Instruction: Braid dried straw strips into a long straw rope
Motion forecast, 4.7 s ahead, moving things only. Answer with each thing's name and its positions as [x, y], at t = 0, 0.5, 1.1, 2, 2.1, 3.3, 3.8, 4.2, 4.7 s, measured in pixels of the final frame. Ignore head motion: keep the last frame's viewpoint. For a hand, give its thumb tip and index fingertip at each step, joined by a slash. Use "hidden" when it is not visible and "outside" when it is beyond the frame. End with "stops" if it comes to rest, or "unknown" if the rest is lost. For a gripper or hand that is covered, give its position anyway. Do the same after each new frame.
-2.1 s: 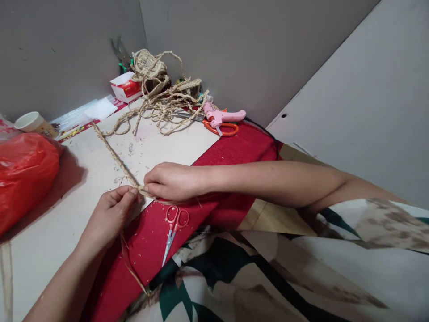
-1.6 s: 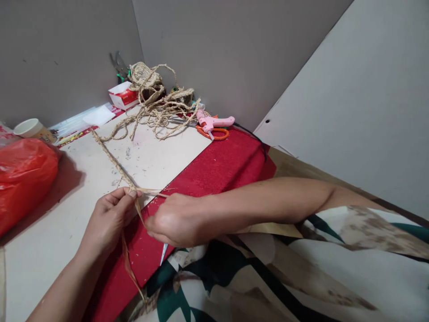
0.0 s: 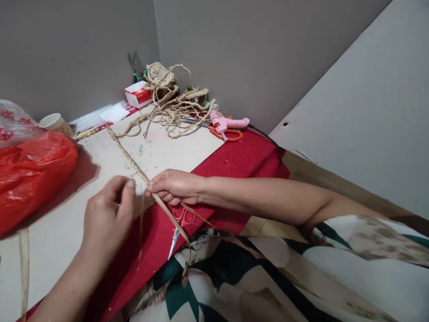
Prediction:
left hand: [143, 191]/[142, 196] [150, 187]/[151, 200] [152, 185]/[145, 201] [155, 192]/[151, 201] [154, 195]/[148, 208] [153, 190]/[152, 201] [156, 188]/[153, 199] [156, 188]/[150, 200] [157, 190]/[154, 197]
right hand: [147, 193]/[149, 197] [153, 190]/[157, 199] [158, 207]/[163, 213] [145, 190]/[160, 195] [147, 190]/[159, 196] [153, 192]/[158, 201] [161, 189]/[165, 198] [161, 216]/[170, 221] [145, 186]/[159, 195]

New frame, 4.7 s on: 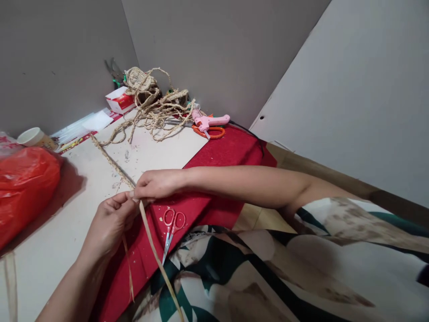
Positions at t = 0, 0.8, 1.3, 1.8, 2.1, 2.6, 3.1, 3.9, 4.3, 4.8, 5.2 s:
single straw strip: [11, 286] outside outside [87, 288] [102, 281] [113, 257] [92, 272] hidden hidden hidden hidden
left hand: [142, 197]/[141, 205] [19, 265]/outside [35, 251]/[25, 256] [121, 214]/[117, 219] [128, 218]/[125, 222] [131, 219]/[129, 222] [133, 204]/[133, 207] [139, 209]/[122, 181] [121, 208]/[107, 191] [138, 197]/[141, 209] [141, 193]/[141, 207]
right hand: [131, 195]/[145, 202] [130, 195]/[146, 195] [128, 198]/[146, 198] [124, 193]/[142, 197] [128, 197]/[145, 195] [129, 197]/[145, 195] [127, 200]/[142, 201] [130, 206]/[137, 204] [137, 204]/[133, 201] [142, 200]/[125, 182] [145, 197]/[125, 182]

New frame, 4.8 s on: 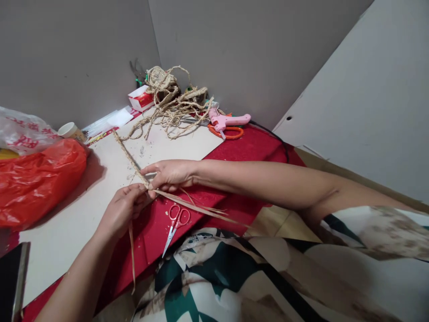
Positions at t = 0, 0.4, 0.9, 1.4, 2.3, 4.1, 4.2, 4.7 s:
small red-handled scissors: [175, 224] [175, 224] [175, 224] [175, 224] hidden [200, 244] [215, 240] [197, 248]
left hand: [149, 188]/[151, 199] [152, 185]/[150, 198] [157, 184]/[154, 196] [156, 187]/[150, 199] [154, 187]/[152, 196] [154, 190]/[154, 196] stops
right hand: [152, 191]/[139, 174] [155, 189]/[139, 174] [157, 187]/[164, 192] [156, 191]/[159, 197] [145, 185]/[155, 187] [210, 249]/[208, 247] [219, 245]/[218, 245] [221, 229]/[215, 227]

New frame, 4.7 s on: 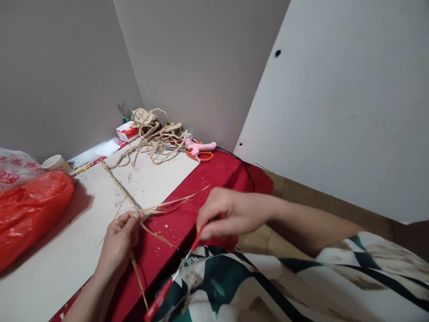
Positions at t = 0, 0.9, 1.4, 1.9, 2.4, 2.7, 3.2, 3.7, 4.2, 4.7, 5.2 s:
left hand: [141, 212]/[142, 220] [140, 213]/[143, 224] [141, 214]/[140, 224] [140, 221]/[140, 226] [142, 227]/[140, 226] [122, 221]/[118, 219] [137, 218]/[134, 230] [139, 218]/[136, 226] [136, 217]/[128, 231] [141, 213]/[136, 225] [141, 215]/[138, 223]
right hand: [201, 237]/[198, 238] [134, 217]/[143, 220] [129, 223]/[148, 222] [134, 218]/[138, 223] [129, 231]/[138, 226] [128, 227]/[131, 229] [138, 224]/[141, 229] [140, 218]/[143, 226] [142, 219]/[144, 227] [148, 222]/[151, 223] [141, 209]/[151, 211]

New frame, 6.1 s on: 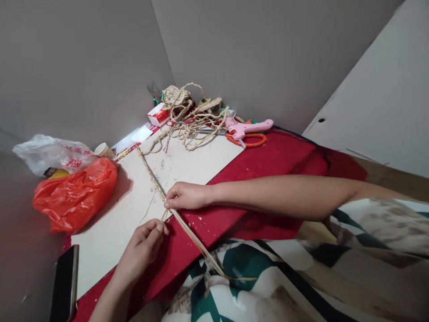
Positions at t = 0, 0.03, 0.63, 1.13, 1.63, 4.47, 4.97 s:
red plastic bag: [76, 195] [76, 195] [86, 195] [87, 194] [88, 191] [77, 200] [86, 193]
left hand: [165, 223]/[166, 236] [162, 228]/[164, 240] [66, 180]/[58, 177] [90, 220]/[91, 220] [93, 191]/[96, 196] [75, 218]/[37, 214] [101, 191]/[101, 177]

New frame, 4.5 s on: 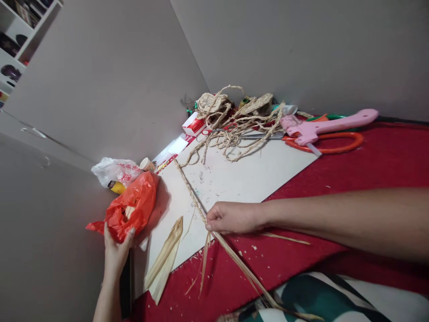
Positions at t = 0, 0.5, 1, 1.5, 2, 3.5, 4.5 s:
red plastic bag: [131, 209] [138, 201] [140, 199] [135, 199] [141, 199] stops
wide dried corn husk: [164, 260] [164, 260] [164, 260] [164, 260] [164, 260] [159, 242] [199, 265]
left hand: [131, 225]/[108, 218] [148, 201]/[147, 188] [157, 205]/[155, 200] [135, 188]/[130, 186] [138, 205]/[135, 202] [155, 250]/[158, 244] [199, 232]/[199, 232]
right hand: [209, 229]/[224, 231] [210, 229]/[222, 232] [210, 229]/[222, 231] [210, 228]/[223, 230] [206, 226]/[222, 230] [204, 224]/[217, 230] [202, 225]/[211, 232]

